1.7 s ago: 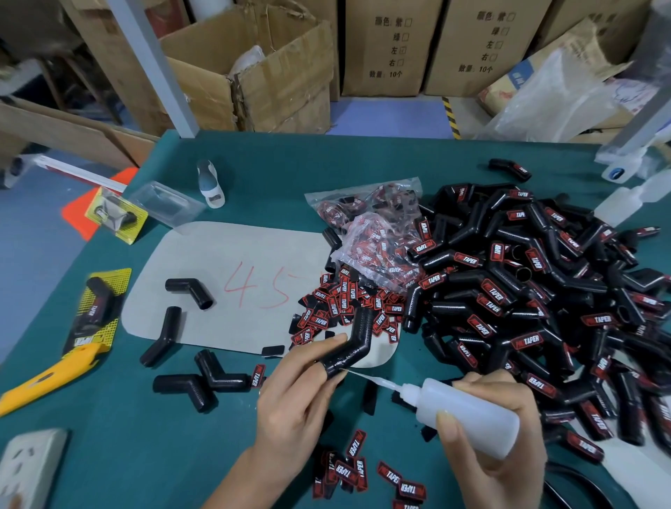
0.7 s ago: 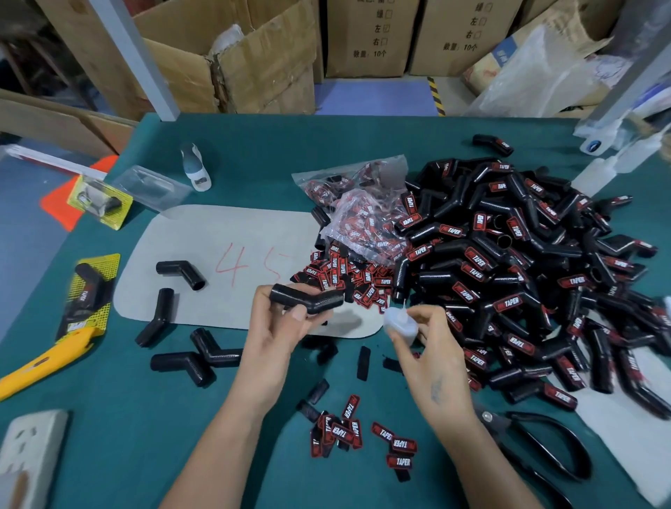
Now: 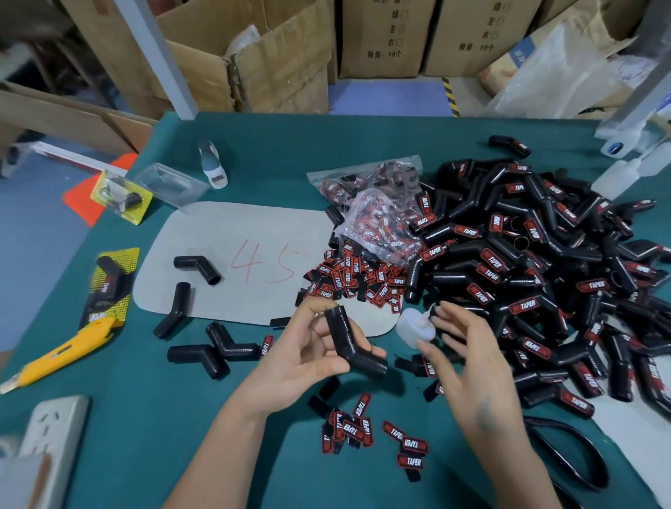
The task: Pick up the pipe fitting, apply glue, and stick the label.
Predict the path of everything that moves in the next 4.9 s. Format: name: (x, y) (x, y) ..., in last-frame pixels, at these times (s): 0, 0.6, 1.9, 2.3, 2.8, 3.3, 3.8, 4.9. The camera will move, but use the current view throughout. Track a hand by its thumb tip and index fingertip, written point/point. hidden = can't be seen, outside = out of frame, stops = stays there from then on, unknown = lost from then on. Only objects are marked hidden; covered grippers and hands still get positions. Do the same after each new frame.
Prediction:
black angled pipe fitting: (349, 347) (342, 374) (325, 388) (324, 360) (322, 331) (321, 307) (320, 302) (313, 305)
black-handled scissors: (529, 439) (513, 429) (440, 399) (468, 412) (494, 424) (514, 434) stops
red and black TAPER label: (362, 405) (362, 405) (362, 405) (362, 405) (362, 405) (362, 405) (362, 404) (358, 329)
left hand: (350, 341)/(343, 308) (342, 363)/(361, 316) (329, 369)/(366, 332) unknown
right hand: (420, 348)/(437, 308) (536, 439)/(522, 401) (460, 411)/(432, 362) unknown

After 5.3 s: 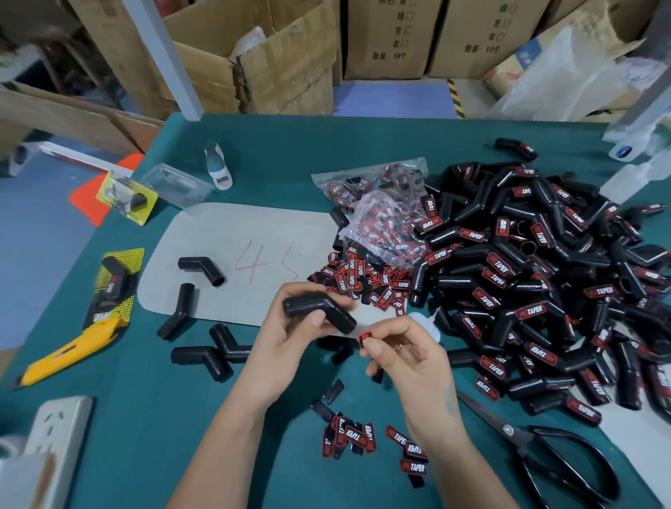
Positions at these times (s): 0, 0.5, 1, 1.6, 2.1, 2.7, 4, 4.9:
black angled pipe fitting: (323, 306) (339, 322) (341, 321) (344, 323) (344, 323) (344, 323) (318, 301) (340, 323)
red and black TAPER label: (365, 339) (356, 343) (354, 344) (353, 344) (353, 344) (354, 343) (335, 315) (362, 330)
left hand: (319, 306)/(324, 287) (336, 323)/(324, 269) (337, 331)/(330, 274) (341, 334)/(337, 276) (342, 334)/(337, 275) (343, 338)/(342, 277) (334, 308)/(280, 254) (354, 328)/(347, 301)
right hand: (367, 340)/(372, 339) (356, 351)/(365, 349) (350, 345)/(362, 345) (352, 350)/(364, 347) (352, 351)/(364, 348) (352, 353)/(362, 350) (362, 337)/(365, 340) (365, 339)/(361, 332)

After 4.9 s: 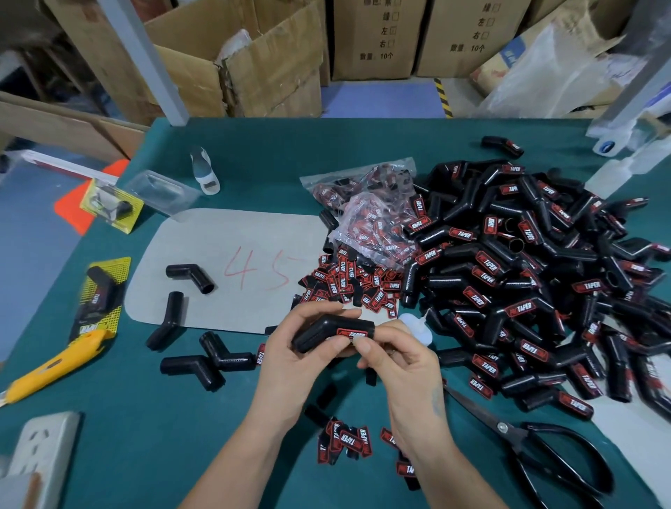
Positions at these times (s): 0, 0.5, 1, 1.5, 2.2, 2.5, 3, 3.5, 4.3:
left hand: (344, 332)/(337, 304) (345, 331)/(342, 308) (347, 337)/(345, 313) (345, 337)/(345, 319) (340, 335)/(350, 335) (341, 338)/(353, 332) (341, 336)/(351, 325) (341, 337)/(340, 322) (344, 339)/(352, 325)
right hand: (355, 342)/(352, 336) (356, 341)/(354, 341) (355, 342)/(352, 340) (354, 338)/(350, 341) (359, 335)/(357, 349) (368, 332)/(357, 349) (365, 329)/(361, 356) (359, 336)/(348, 335) (373, 326)/(363, 359)

